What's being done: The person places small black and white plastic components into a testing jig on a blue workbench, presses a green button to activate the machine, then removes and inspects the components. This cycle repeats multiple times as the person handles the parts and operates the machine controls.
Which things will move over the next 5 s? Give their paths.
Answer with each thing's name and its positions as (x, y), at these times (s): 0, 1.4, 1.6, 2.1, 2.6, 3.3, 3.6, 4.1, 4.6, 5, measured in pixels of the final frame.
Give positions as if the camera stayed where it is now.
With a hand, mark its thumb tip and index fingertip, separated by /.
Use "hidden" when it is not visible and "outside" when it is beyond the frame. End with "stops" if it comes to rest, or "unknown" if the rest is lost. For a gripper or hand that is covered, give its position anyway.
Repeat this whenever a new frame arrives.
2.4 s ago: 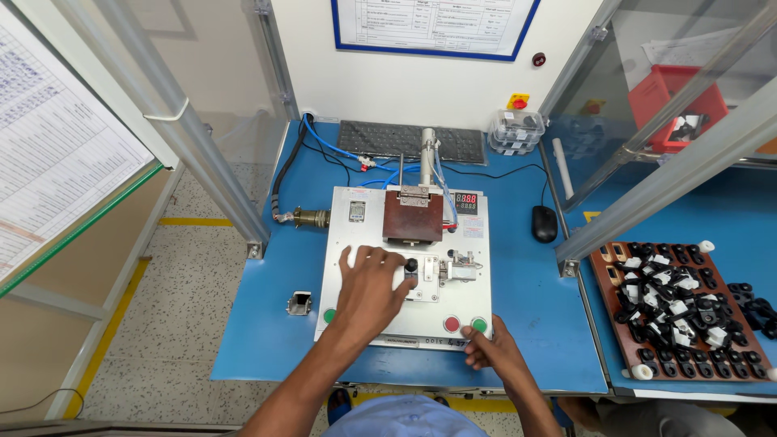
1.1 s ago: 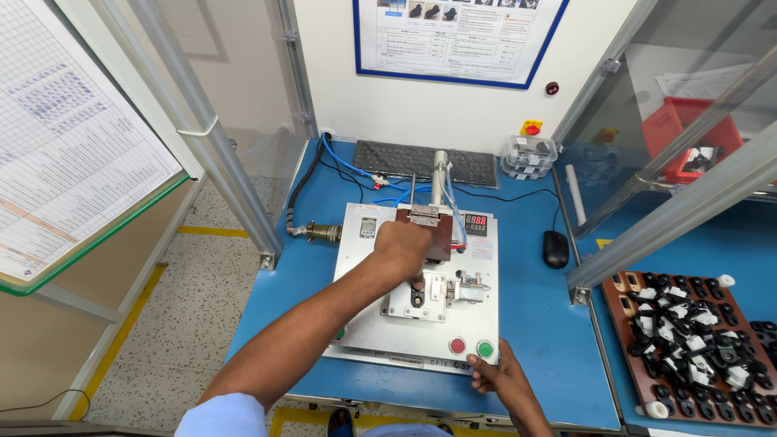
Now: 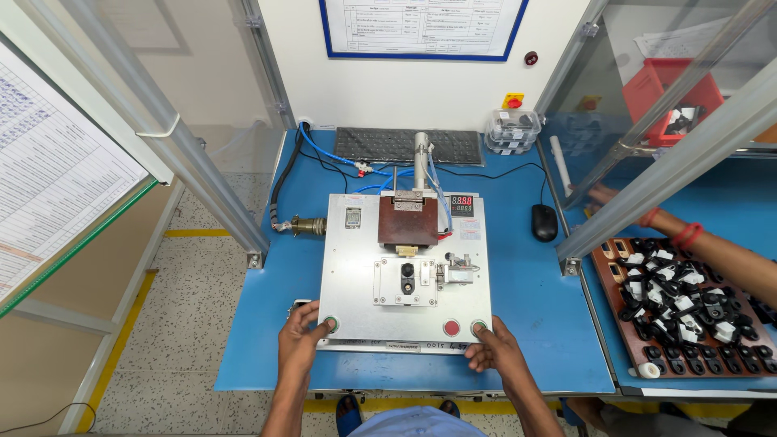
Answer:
black and white plastic component: (408, 278) (433, 256) (444, 266) (447, 277) (448, 282) (437, 279) (424, 272) (428, 271) (428, 273) (404, 274)
left hand: (335, 322)/(323, 303) (435, 268)/(425, 254) (431, 279)/(428, 253) (442, 312)/(427, 266) (446, 317)/(428, 268) (435, 308)/(418, 268) (424, 300)/(406, 262) (431, 298)/(415, 259) (430, 300)/(413, 259) (390, 291)/(390, 245)
right hand: (476, 323)/(473, 322) (468, 352)/(494, 324) (487, 317)/(494, 284) (448, 292)/(456, 266) (447, 300)/(459, 271) (437, 366)/(451, 322) (437, 389)/(452, 365) (437, 392)/(455, 368) (439, 385)/(448, 356) (437, 377)/(449, 354)

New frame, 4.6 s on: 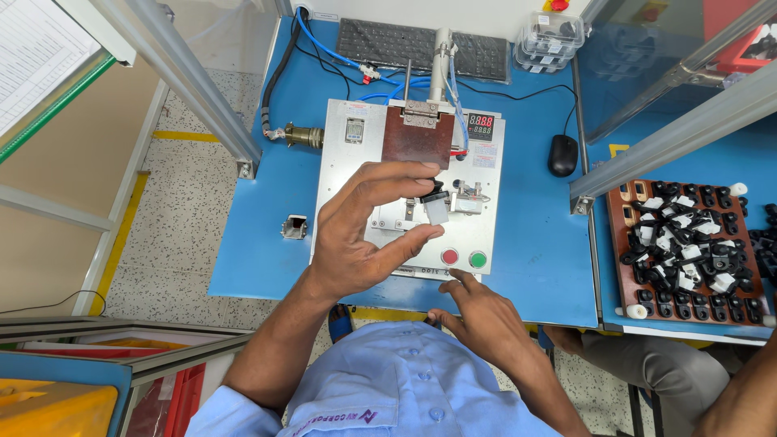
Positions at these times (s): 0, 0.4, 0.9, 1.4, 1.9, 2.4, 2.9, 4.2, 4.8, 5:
black and white plastic component: (435, 203) (403, 205) (407, 204) (422, 207) (436, 245) (439, 236) (447, 238) hidden hidden hidden
left hand: (438, 235)/(424, 185) (393, 223)/(396, 166) (372, 209)/(395, 167) (412, 228)/(399, 185) (413, 261)/(415, 228) (442, 273)/(422, 228) (440, 276)/(428, 233) (236, 247)/(223, 239) (299, 228)/(278, 215) (333, 220)/(309, 211)
right hand: (433, 317)/(444, 289) (433, 310)/(446, 287) (444, 288)/(450, 269) (432, 238)/(438, 231) (448, 239)/(421, 220) (463, 245)/(472, 213) (470, 247)/(475, 227) (536, 243)/(543, 236) (680, 226)/(695, 218) (663, 224)/(675, 212)

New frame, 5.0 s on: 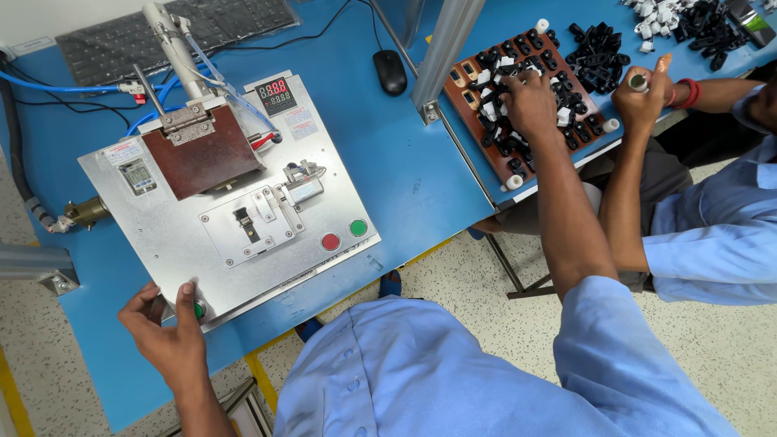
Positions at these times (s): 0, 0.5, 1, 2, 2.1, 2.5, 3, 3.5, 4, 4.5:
black and white plastic component: hidden (483, 50) (256, 218) (252, 217) (252, 220) (235, 202) (264, 231) stops
left hand: (188, 287)/(154, 295) (185, 286)/(180, 303) (186, 286)/(184, 314) (205, 286)/(198, 307) (204, 284)/(199, 308) (209, 283)/(194, 287) (223, 254)/(218, 249) (209, 311)/(208, 294) (214, 329)/(207, 313) (265, 241)/(265, 240)
right hand: (504, 94)/(508, 77) (469, 60)/(479, 40) (236, 229)/(224, 210) (242, 218)/(245, 201) (245, 218)/(243, 205) (259, 263)/(249, 239) (379, 219)/(374, 203) (377, 232)/(366, 220) (376, 237)/(365, 230) (373, 261)/(368, 231)

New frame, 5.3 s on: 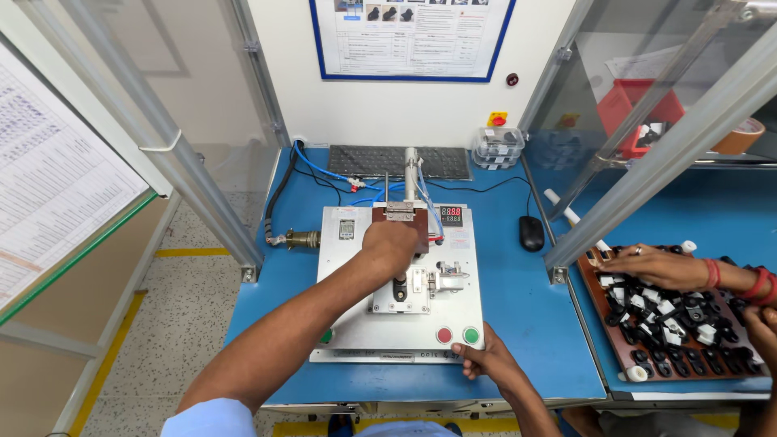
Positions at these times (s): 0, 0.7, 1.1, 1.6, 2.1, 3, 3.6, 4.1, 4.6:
black and white plastic component: (399, 288) (399, 288) (399, 288) (399, 288) (399, 288) (435, 256) (444, 269) (435, 274) (459, 394)
left hand: (397, 268)/(400, 253) (345, 312)/(325, 309) (324, 331)/(309, 315) (328, 325)/(312, 321) (392, 287)/(384, 266) (431, 269)/(423, 249) (447, 281)/(439, 261) (431, 265)/(441, 245) (476, 392)/(472, 369)
right hand: (451, 344)/(463, 327) (456, 334)/(467, 326) (467, 321)/(463, 317) (470, 324)/(462, 317) (454, 322)/(461, 323) (451, 325)/(464, 317) (452, 328)/(464, 318) (449, 330)/(460, 319) (506, 322)/(506, 311)

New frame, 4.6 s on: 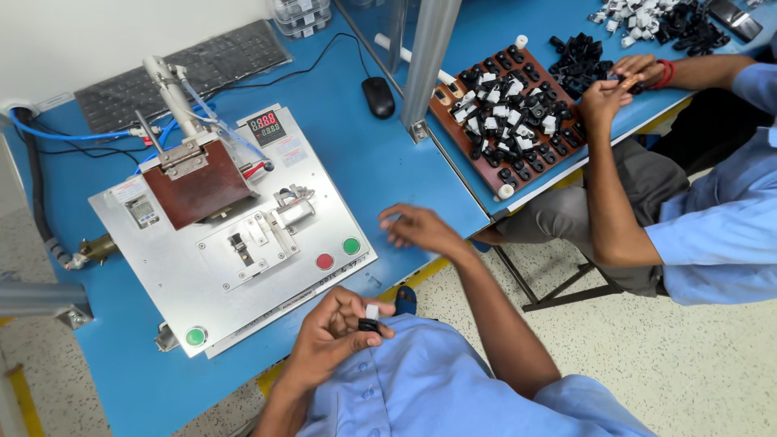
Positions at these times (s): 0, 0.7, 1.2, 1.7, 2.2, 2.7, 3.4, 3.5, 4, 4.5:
black and white plastic component: (370, 322) (344, 362) (200, 370) (191, 362) (186, 359) (183, 353) (198, 348) (197, 349) (187, 353) hidden
black and white plastic component: hidden (484, 105) (304, 220) (277, 237) (269, 241) (268, 244) (267, 249) (267, 249) (267, 249) hidden
left hand: (371, 328)/(358, 309) (356, 389)/(363, 353) (220, 380)/(225, 370) (207, 339)/(188, 328) (211, 335)/(200, 335) (215, 328)/(200, 330) (223, 330)/(208, 323) (221, 332)/(206, 325) (218, 334)/(195, 324) (241, 254)/(240, 254)
right hand: (387, 223)/(384, 211) (462, 113)/(487, 102) (275, 238)/(258, 219) (237, 257)/(237, 223) (235, 257)/(245, 243) (252, 260)/(242, 247) (354, 246)/(362, 236) (357, 247)/(359, 239) (356, 247)/(361, 246) (347, 268)/(358, 242)

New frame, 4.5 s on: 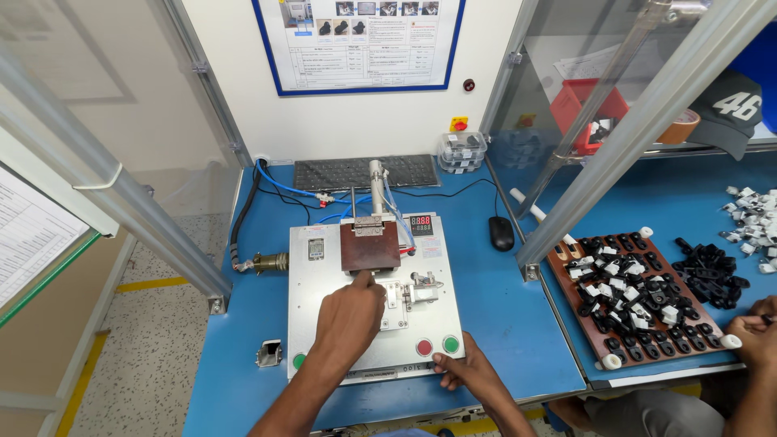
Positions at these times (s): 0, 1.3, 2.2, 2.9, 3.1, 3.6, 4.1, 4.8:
black and white plastic component: hidden hidden (273, 360) hidden hidden hidden hidden (382, 358)
black and white plastic component: hidden (376, 306) (373, 304) (371, 303) (372, 303) (368, 294) (424, 353) (428, 348)
left hand: (377, 299)/(375, 299) (378, 298)/(360, 291) (305, 367)/(292, 357) (371, 306)/(359, 289) (380, 301)/(369, 287) (386, 292)/(368, 287) (450, 359)/(437, 337) (384, 351)/(384, 338)
right hand: (436, 353)/(449, 336) (439, 361)/(452, 339) (450, 342)/(445, 340) (426, 347)/(453, 337) (421, 347)/(455, 342) (435, 350)/(453, 336) (442, 347)/(430, 328) (432, 347)/(429, 332)

